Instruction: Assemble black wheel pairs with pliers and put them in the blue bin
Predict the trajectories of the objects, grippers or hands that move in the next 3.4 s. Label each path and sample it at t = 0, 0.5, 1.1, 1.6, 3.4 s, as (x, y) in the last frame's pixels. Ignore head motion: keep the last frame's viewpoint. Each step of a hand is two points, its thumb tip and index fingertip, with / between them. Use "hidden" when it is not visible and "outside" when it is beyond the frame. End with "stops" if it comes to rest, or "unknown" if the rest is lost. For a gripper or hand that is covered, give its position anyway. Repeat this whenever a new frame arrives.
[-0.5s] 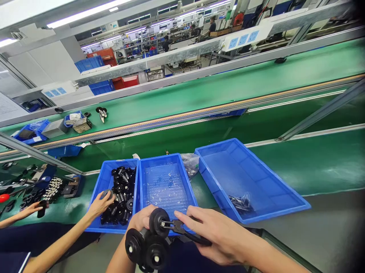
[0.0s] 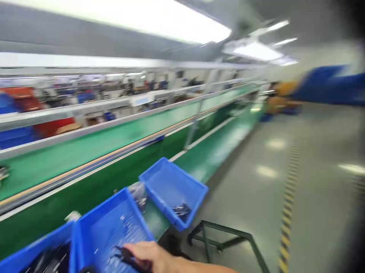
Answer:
black pliers: (129, 258) (137, 242) (120, 270) (119, 255) (137, 252)
right hand: outside/(123, 252) (136, 247)/(135, 245) (133, 271)/(116, 253) (129, 251)/(116, 247) (142, 264)/(130, 242)

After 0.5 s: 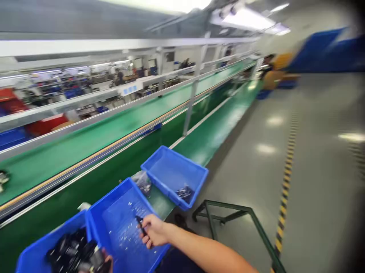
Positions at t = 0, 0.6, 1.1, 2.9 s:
black pliers: (143, 228) (130, 255) (127, 242) (144, 237)
right hand: (142, 232)/(141, 231) (141, 254)/(123, 241) (136, 237)/(123, 236) (149, 246)/(136, 229)

